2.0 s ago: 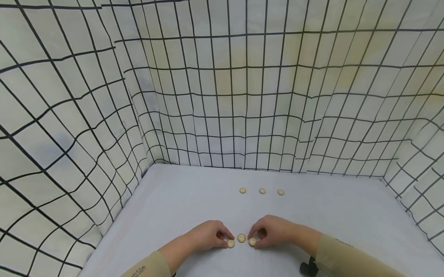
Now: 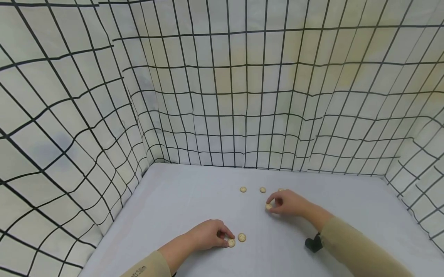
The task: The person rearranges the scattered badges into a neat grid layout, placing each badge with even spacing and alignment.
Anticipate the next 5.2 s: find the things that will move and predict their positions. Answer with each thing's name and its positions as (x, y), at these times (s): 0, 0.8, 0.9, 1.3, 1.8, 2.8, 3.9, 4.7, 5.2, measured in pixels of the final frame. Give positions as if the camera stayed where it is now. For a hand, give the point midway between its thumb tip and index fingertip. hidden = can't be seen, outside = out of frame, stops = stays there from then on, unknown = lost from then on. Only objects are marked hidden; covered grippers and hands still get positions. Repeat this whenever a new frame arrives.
round cream badge: (268, 206) (285, 202) (285, 202) (285, 202) (284, 201) (284, 202) hidden (285, 202) (285, 202)
right hand: (259, 208) (275, 203) (275, 203) (275, 203) (274, 202) (274, 202) (258, 213) (238, 230) (233, 236)

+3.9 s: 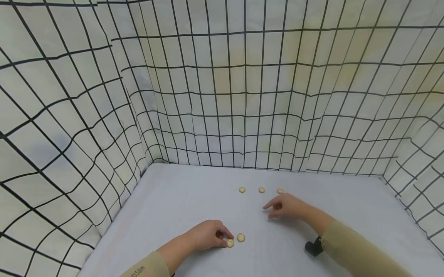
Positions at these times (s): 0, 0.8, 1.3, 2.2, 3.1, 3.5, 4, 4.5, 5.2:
round cream badge: (241, 238) (241, 238) (241, 238) (241, 238) (244, 235) (247, 231) (253, 221) (259, 213) (262, 203)
right hand: (257, 213) (237, 230) (232, 236) (231, 238) (235, 236) (237, 231) (244, 222) (249, 213) (252, 204)

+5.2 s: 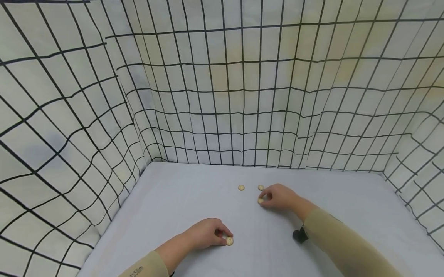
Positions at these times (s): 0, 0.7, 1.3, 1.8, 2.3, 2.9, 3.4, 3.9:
right hand: (251, 202) (252, 200) (252, 199) (252, 199) (259, 194) (257, 198) (252, 200) (252, 199)

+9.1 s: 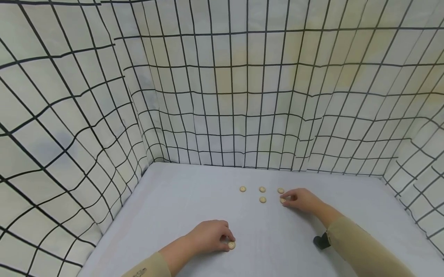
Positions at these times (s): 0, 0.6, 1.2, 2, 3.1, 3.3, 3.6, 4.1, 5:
round cream badge: (232, 245) (231, 245) (232, 241) (231, 216) (238, 199) stops
left hand: (224, 246) (223, 246) (224, 241) (223, 216) (229, 199) (230, 199) stops

